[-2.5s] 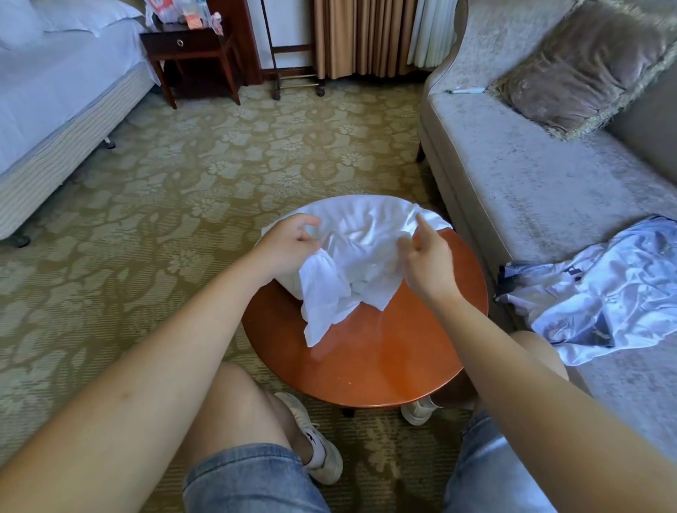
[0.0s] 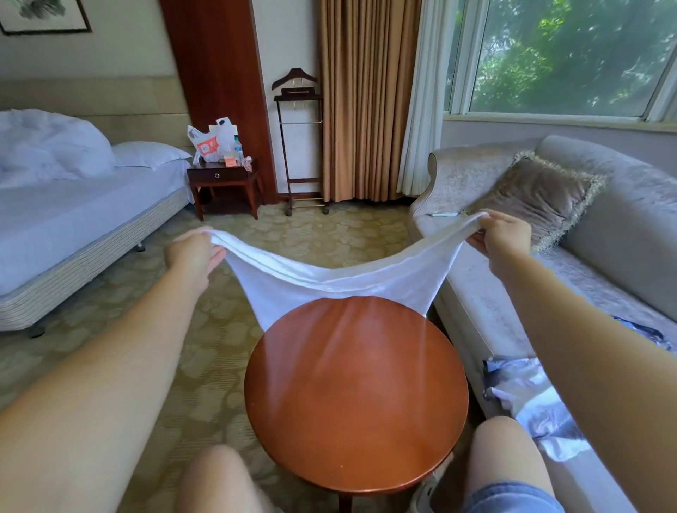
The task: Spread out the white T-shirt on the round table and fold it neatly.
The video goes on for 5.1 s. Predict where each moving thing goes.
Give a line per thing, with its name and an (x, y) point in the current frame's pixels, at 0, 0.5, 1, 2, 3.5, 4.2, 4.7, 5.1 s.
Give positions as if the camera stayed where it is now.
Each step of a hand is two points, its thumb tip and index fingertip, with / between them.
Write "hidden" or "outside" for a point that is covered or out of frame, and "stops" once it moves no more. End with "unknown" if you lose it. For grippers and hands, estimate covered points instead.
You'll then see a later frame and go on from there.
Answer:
plain white T-shirt: (344, 286) (359, 402) (356, 399) (357, 392) (369, 404) (373, 407) (359, 397) (355, 394)
left hand: (209, 238)/(213, 232) (207, 440)/(211, 440) (284, 400)/(266, 410) (334, 423)/(314, 390) (325, 360)/(311, 345) (267, 366)/(265, 358) (237, 357)/(219, 335) (263, 343)/(263, 319)
right hand: (478, 228)/(468, 220) (537, 410)/(527, 408) (463, 391)/(466, 403) (393, 405)/(409, 378) (354, 355)/(373, 335) (331, 361)/(346, 341) (295, 364)/(316, 340) (301, 362)/(321, 332)

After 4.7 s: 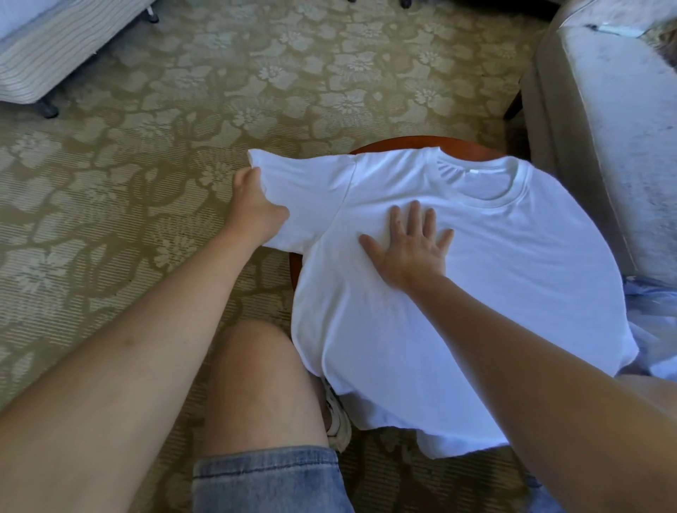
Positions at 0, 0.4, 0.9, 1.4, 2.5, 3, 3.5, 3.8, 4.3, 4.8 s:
plain white T-shirt: (450, 301) (452, 303) (440, 305) (429, 292) (431, 290) (416, 285) (446, 291) (446, 302) (439, 287) (444, 303)
left hand: (281, 207)/(254, 168) (324, 197)/(327, 156) (388, 249)/(359, 210) (373, 241)/(338, 206) (521, 271)/(498, 236) (521, 271)/(498, 235) (523, 268)/(499, 232) (446, 244)/(425, 206) (407, 235)/(371, 205) (318, 280)/(252, 251)
right hand: (364, 235)/(398, 205) (377, 237)/(410, 196) (445, 258)/(473, 231) (511, 258)/(538, 240) (636, 313)/(626, 313) (635, 284)/(619, 286) (656, 267)/(650, 221) (503, 273)/(505, 243) (525, 262)/(548, 239) (623, 320)/(637, 332)

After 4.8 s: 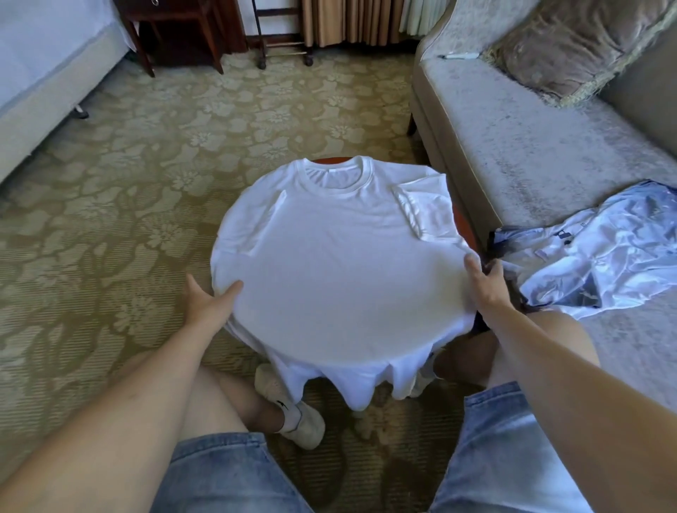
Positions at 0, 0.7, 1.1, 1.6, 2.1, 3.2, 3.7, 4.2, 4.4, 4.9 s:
plain white T-shirt: (344, 275) (347, 265) (349, 245) (338, 248) (343, 247) (357, 257) (367, 310) (361, 255) (347, 229) (341, 231)
left hand: (242, 282)/(185, 274) (232, 178)/(241, 169) (251, 252)/(208, 235) (220, 267)/(230, 280) (250, 283)/(212, 274) (213, 247)/(221, 233) (206, 295)/(210, 297) (162, 191)/(170, 194) (175, 149)/(181, 152) (252, 158)/(233, 150)
right hand: (466, 253)/(491, 262) (463, 169)/(449, 159) (451, 231)/(463, 218) (471, 286)/(476, 293) (496, 264)/(497, 253) (511, 241)/(500, 238) (574, 237)/(577, 261) (554, 175)/(540, 195) (518, 128)/(505, 135) (410, 170)/(425, 149)

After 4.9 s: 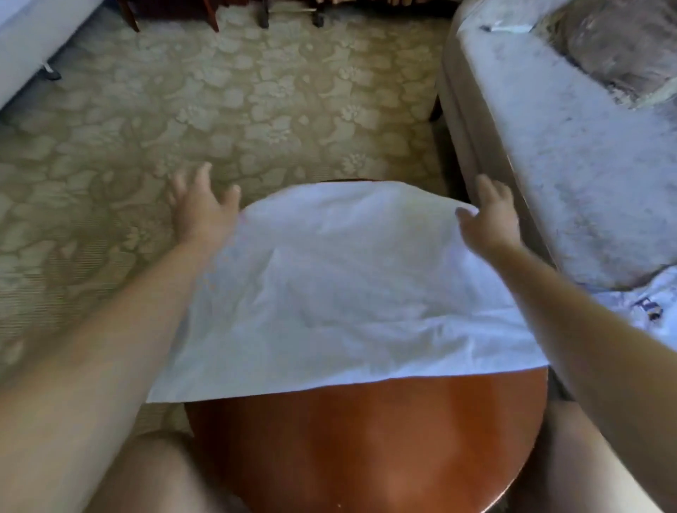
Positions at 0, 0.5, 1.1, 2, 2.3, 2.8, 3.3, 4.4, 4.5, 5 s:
plain white T-shirt: (354, 291) (363, 309) (376, 322) (347, 317) (320, 342) (375, 318) (363, 318) (335, 328) (334, 326) (340, 329)
left hand: (234, 185)/(207, 169) (288, 312)/(262, 278) (247, 330)/(176, 294) (180, 326)/(181, 284) (186, 286)/(180, 205) (402, 326)/(392, 292) (356, 372)/(318, 315) (249, 339)/(201, 320) (248, 340)/(223, 338) (240, 322)/(230, 305)
right hand: (456, 210)/(479, 180) (437, 313)/(462, 277) (417, 330)/(439, 290) (357, 354)/(373, 300) (375, 320)/(386, 289) (458, 343)/(460, 319) (358, 371)/(350, 340) (419, 282)/(459, 261) (413, 276)/(449, 266) (424, 305)/(435, 295)

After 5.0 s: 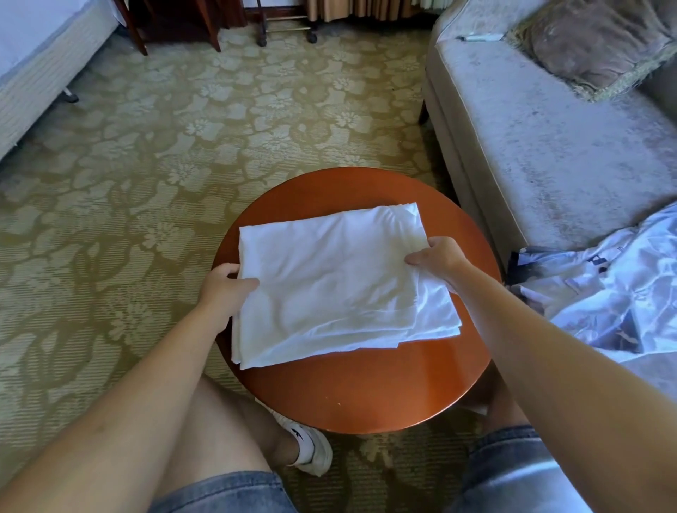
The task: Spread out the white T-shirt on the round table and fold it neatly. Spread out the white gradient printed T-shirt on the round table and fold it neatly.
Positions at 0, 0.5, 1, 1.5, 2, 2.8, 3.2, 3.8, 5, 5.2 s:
plain white T-shirt: (336, 283) (335, 307) (333, 307) (405, 292) outside outside outside hidden hidden hidden
white and blue gradient printed T-shirt: (613, 291) (613, 291) (613, 291) (613, 291) (613, 291) (613, 291) (613, 291) (613, 291) outside outside
left hand: (257, 278)/(248, 267) (248, 295)/(244, 286) (247, 294)/(244, 287) (300, 245)/(306, 226) outside outside outside (558, 298)/(545, 284) outside unknown
right hand: (403, 260)/(413, 255) (410, 283)/(407, 277) (409, 281)/(407, 280) (516, 254)/(528, 240) unknown

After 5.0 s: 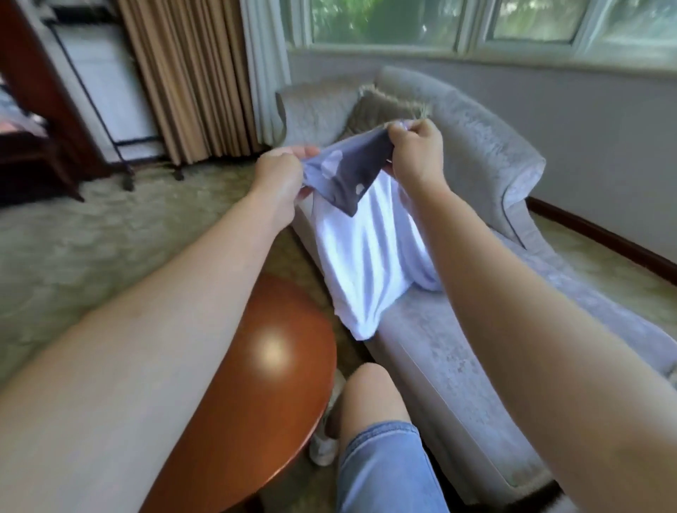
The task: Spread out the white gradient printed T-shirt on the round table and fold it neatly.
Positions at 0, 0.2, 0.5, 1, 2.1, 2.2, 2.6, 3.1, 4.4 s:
white and blue gradient printed T-shirt: (365, 233) (257, 217) (19, 249) (179, 334) (66, 388) (45, 412) outside outside (222, 382)
left hand: (301, 166)/(317, 153) (207, 75)/(214, 75) (158, 177)/(145, 151) (99, 181)/(100, 162) outside outside outside unknown
right hand: (388, 129)/(392, 136) (286, 10)/(288, 15) outside (178, 117)/(189, 99) (146, 295)/(140, 301) (153, 280)/(144, 295) (137, 92)/(114, 107) outside (287, 368)/(284, 338)

